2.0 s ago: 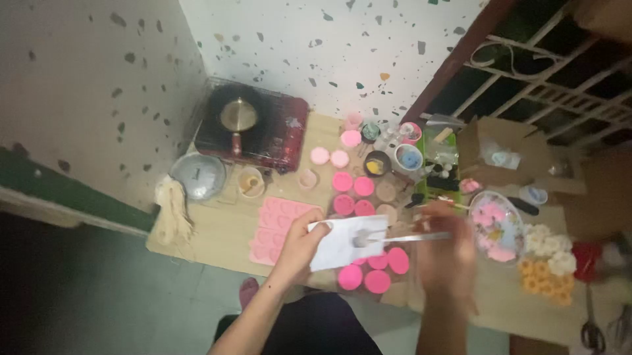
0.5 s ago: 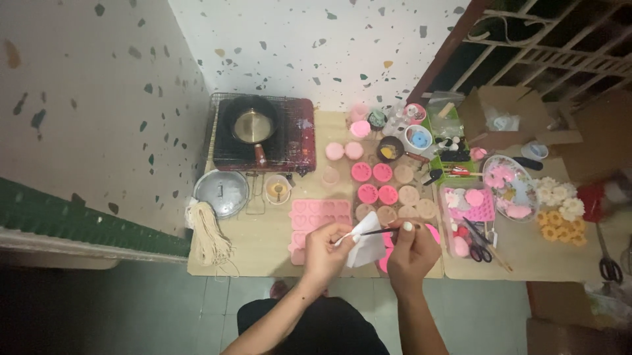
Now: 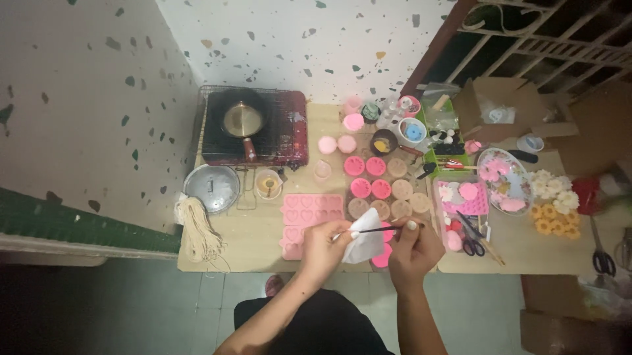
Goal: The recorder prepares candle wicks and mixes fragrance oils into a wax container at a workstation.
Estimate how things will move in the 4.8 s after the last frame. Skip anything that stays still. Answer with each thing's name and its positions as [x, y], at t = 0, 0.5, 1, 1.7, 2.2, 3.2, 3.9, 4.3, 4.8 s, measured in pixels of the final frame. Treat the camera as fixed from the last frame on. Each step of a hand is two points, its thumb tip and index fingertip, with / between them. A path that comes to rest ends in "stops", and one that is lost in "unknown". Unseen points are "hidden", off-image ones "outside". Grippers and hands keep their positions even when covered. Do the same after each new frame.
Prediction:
white paper tissue: [364, 238] [336, 200] [341, 212] [247, 262] [237, 227] [235, 219] stops
long metal spoon: [376, 230] [392, 224] [395, 207] [387, 248] [351, 254] [347, 161] [342, 196] [342, 196] hidden
left hand: [354, 234]/[353, 227] [319, 206]/[317, 202] [328, 214]/[331, 201] [244, 267]/[237, 263] [226, 237]/[209, 234] [285, 235]/[284, 230] [322, 177]/[316, 166] [333, 175]/[322, 155] [318, 187]/[310, 169]
right hand: [412, 221]/[398, 225] [424, 238]/[413, 233] [438, 217]/[425, 214] [388, 253]/[384, 252] [355, 270]/[352, 267] [361, 170]/[360, 172] [353, 227]/[348, 226] [361, 220]/[357, 217] [318, 197]/[327, 165]

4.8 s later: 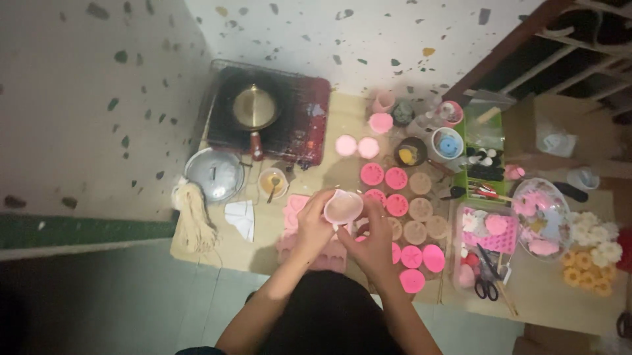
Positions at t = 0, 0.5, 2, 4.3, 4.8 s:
small translucent pink measuring cup: [344, 208] [339, 196] [297, 170] [338, 162] [347, 168]
left hand: [341, 212]/[335, 192] [333, 206]/[332, 181] [282, 173]/[258, 161] unknown
right hand: [339, 229]/[357, 194] [330, 204]/[341, 190] [300, 179]/[294, 157] [336, 170]/[344, 151] [405, 316]/[402, 306]

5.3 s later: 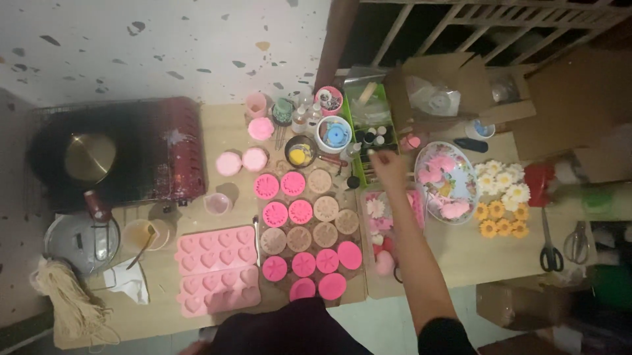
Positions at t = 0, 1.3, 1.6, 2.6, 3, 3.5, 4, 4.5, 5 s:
clear fragrance oil bottle: [313, 118] [305, 118] [306, 116] [301, 180] [275, 285] [257, 312] [201, 298] [155, 293] [162, 271]
small silver bottle cap: hidden hidden hidden hidden [199, 334] outside outside [231, 207] [228, 203]
left hand: [196, 333]/[209, 324] [175, 319]/[183, 316] [185, 317]/[193, 315] [267, 248]/[247, 223] [268, 307]/[252, 283] outside/[215, 336] [155, 340]/[149, 307] [152, 308]/[136, 281] [174, 271]/[151, 253]
right hand: [371, 153]/[376, 157] [301, 109]/[301, 100] [300, 113]/[300, 103] [288, 175]/[302, 168] [260, 284]/[270, 273] [228, 319]/[235, 303] [195, 307]/[169, 301] [256, 210]/[256, 205] [400, 117]/[407, 122]

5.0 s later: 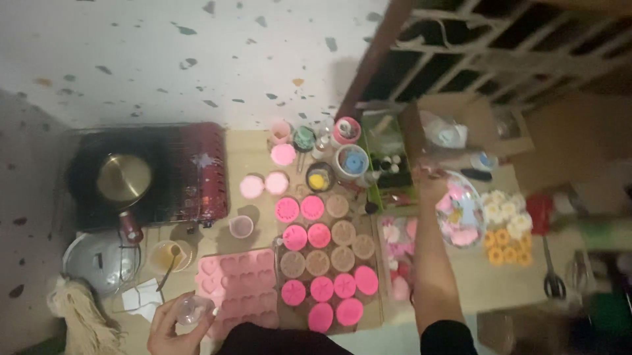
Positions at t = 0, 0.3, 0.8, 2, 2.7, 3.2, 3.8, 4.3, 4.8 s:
clear fragrance oil bottle: [189, 311] [160, 321] [78, 325] [48, 317] [41, 321] [45, 320] [56, 309] [64, 315] [78, 307]
clear plastic dropper: hidden hidden [224, 219] [74, 312] [55, 318] [64, 316] [175, 268] [152, 272] [149, 278]
left hand: [210, 314]/[190, 294] [179, 318]/[156, 310] [98, 325]/[65, 321] [63, 327]/[33, 303] [54, 332]/[22, 308] [60, 329]/[30, 307] [68, 320]/[42, 299] [75, 327]/[50, 305] [89, 320]/[65, 297]
right hand: [422, 167]/[427, 170] [376, 142]/[378, 142] [232, 222]/[231, 220] [105, 307]/[106, 296] [69, 318]/[74, 306] [79, 316]/[86, 305] [201, 269]/[200, 273] [166, 272]/[172, 269] [170, 282]/[175, 280]

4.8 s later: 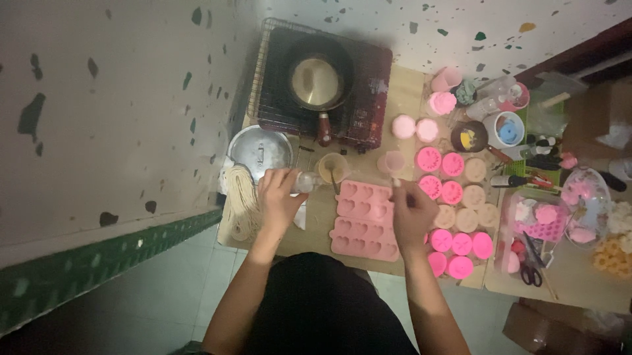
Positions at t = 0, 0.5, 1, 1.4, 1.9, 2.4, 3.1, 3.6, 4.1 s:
clear fragrance oil bottle: [303, 182] [321, 186] [322, 187] [318, 179] [299, 170] [302, 171] [319, 176] [328, 182] [326, 179]
clear plastic dropper: [370, 176] [357, 196] [346, 191] [354, 184] [364, 178] [355, 174] [365, 187] [353, 187] [353, 185]
left hand: [305, 196]/[299, 171] [319, 198]/[316, 173] [322, 196]/[319, 173] [317, 190]/[312, 167] [300, 181]/[295, 156] [304, 185]/[300, 158] [318, 187]/[314, 162] [327, 192]/[326, 167] [325, 189]/[323, 165]
right hand: [395, 185]/[394, 184] [379, 199]/[379, 197] [360, 195]/[363, 190] [374, 190]/[375, 186] [390, 184]/[388, 187] [372, 181]/[373, 180] [393, 196]/[393, 194] [365, 191]/[370, 186] [372, 192]/[375, 186]

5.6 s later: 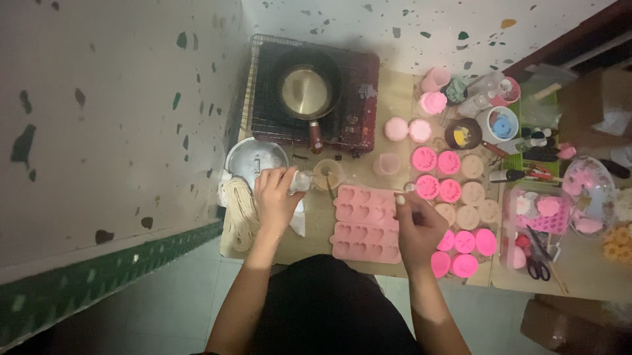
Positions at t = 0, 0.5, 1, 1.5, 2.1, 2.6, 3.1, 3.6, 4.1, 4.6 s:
clear fragrance oil bottle: [299, 181] [318, 188] [318, 189] [292, 176] [291, 186] [284, 209] [334, 218] [413, 233] [436, 237] [431, 238]
clear plastic dropper: [375, 191] [347, 198] [346, 198] [373, 190] [359, 187] [359, 190] hidden hidden hidden hidden
left hand: [301, 193]/[295, 169] [314, 197]/[313, 173] [315, 197]/[315, 174] [297, 186]/[291, 165] [295, 199]/[286, 176] [292, 218]/[281, 197] [350, 220]/[334, 207] [418, 239]/[430, 233] [444, 239]/[433, 225] [439, 236]/[428, 224]
right hand: [399, 199]/[398, 196] [365, 204]/[367, 200] [360, 204]/[366, 198] [397, 198]/[396, 202] [375, 192]/[378, 194] [373, 197]/[376, 197] [498, 181]/[495, 181] [625, 163]/[625, 162] [593, 150]/[595, 151] [452, 198]/[450, 190]

